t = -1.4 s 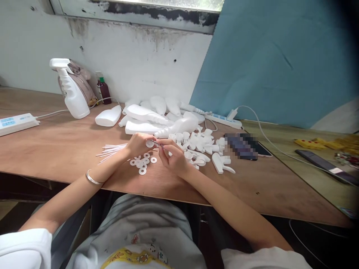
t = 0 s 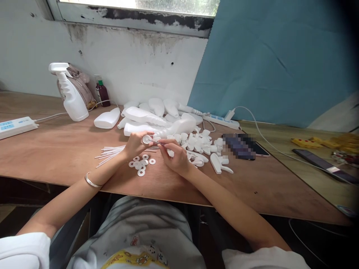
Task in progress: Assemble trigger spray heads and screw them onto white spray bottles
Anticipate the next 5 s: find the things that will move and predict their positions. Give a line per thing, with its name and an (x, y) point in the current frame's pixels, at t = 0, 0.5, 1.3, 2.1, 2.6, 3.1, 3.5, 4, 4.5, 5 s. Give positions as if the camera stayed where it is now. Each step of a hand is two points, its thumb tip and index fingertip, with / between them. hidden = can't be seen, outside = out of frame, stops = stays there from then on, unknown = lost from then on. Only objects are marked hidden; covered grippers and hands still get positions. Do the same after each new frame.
pointed metal tool: (160, 143) (159, 148) (163, 142) (167, 139) (166, 140) (168, 138) (170, 137) (162, 166) stops
left hand: (155, 143)/(155, 135) (155, 144)/(155, 140) (153, 144)/(153, 142) (153, 146)/(152, 144) (152, 149)/(153, 143) (155, 150)/(152, 147) (152, 145)/(151, 143) (153, 140)/(153, 137) (154, 144)/(158, 144) (146, 134)/(149, 132)
right hand: (161, 149)/(162, 149) (157, 151)/(156, 157) (163, 145)/(167, 145) (165, 140)/(173, 138) (163, 142)/(170, 139) (163, 139)/(172, 136) (169, 136)/(181, 130) (159, 151)/(157, 146) (156, 154)/(152, 148) (153, 156)/(151, 149)

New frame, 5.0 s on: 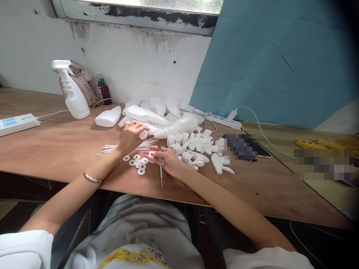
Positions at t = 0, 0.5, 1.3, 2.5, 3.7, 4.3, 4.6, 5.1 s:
white screw cap: (144, 134) (141, 132) (140, 128) (151, 134) (166, 139) stops
pointed metal tool: (161, 167) (165, 168) (163, 172) (164, 173) stops
left hand: (147, 133)/(149, 131) (147, 132)/(147, 129) (147, 126)/(142, 130) (155, 137)/(151, 134) (170, 142)/(162, 139) stops
right hand: (153, 155)/(151, 148) (147, 155)/(150, 156) (147, 159)/(147, 158) stops

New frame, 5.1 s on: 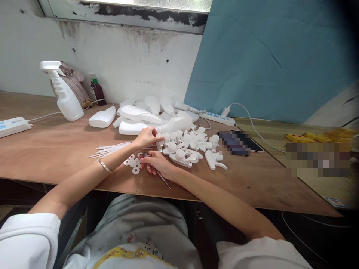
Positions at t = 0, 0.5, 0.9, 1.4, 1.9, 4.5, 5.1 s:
white spray bottle body: (68, 102) (68, 102) (68, 102) (68, 102) (68, 102) (58, 105) (119, 109)
white trigger spray head: (50, 66) (50, 66) (50, 66) (50, 66) (50, 66) (35, 68) (165, 128)
left hand: (165, 139)/(157, 138) (163, 139)/(154, 138) (167, 139)/(158, 136) (165, 135)/(159, 134) (159, 138)/(157, 134) (76, 119)/(63, 115) (112, 113)/(108, 101)
right hand: (141, 160)/(140, 159) (141, 160)/(141, 159) (141, 160)/(139, 159) (141, 160)/(140, 159) (140, 160)/(139, 159) (152, 156)/(149, 153) (147, 146)/(156, 129)

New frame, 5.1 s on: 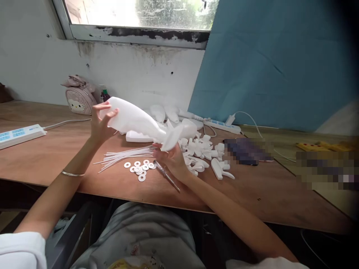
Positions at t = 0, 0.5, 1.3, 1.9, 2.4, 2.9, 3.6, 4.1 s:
white spray bottle body: (132, 121) (127, 127) (125, 133) (120, 131) (118, 131) (123, 134) (87, 109) (91, 116)
white trigger spray head: (172, 138) (170, 149) (164, 152) stops
thin white dip tube: hidden hidden hidden hidden hidden hidden (143, 139) (136, 134)
left hand: (121, 122)/(118, 111) (120, 126)/(114, 114) (119, 135)/(117, 118) (105, 117)/(113, 114) (110, 125)/(114, 115) (113, 121)/(121, 124) (72, 117)/(81, 116) (82, 121)/(85, 120)
right hand: (155, 154)/(162, 137) (156, 152)/(160, 145) (155, 156)/(160, 152) (154, 155)/(158, 149) (154, 155)/(159, 149) (152, 157)/(156, 152) (156, 154)/(161, 149) (156, 153)/(160, 149)

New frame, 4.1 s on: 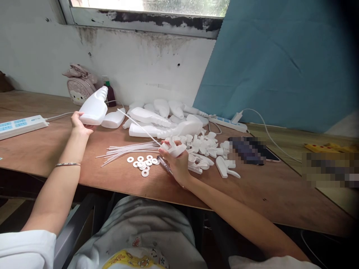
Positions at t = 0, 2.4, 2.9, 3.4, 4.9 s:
white spray bottle body: (94, 108) (118, 128) stops
white trigger spray head: (175, 149) (168, 150) stops
thin white dip tube: (140, 128) (139, 142) (141, 138) (149, 145) (147, 149)

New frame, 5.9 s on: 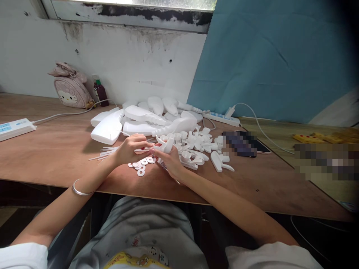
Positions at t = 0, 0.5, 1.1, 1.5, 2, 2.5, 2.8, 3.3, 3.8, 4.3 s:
white trigger spray head: (165, 147) (165, 147) (165, 148) (166, 148) (169, 144) (172, 144) (172, 145) (170, 145) stops
thin white dip tube: (141, 149) hidden hidden hidden (146, 143) (146, 142) (140, 136) hidden hidden hidden
left hand: (152, 152)/(154, 148) (153, 151)/(152, 152) (152, 152)/(153, 154) (151, 153)/(153, 155) (148, 147)/(158, 141) (149, 145)/(152, 141) (145, 139)/(147, 137) (146, 141)/(146, 142) (145, 142)/(144, 141) (143, 147)/(140, 144)
right hand: (151, 150)/(155, 149) (151, 152)/(155, 150) (151, 154)/(158, 150) (151, 155)/(158, 151) (154, 149)/(159, 147) (158, 143)/(159, 141) (157, 144)/(159, 142) stops

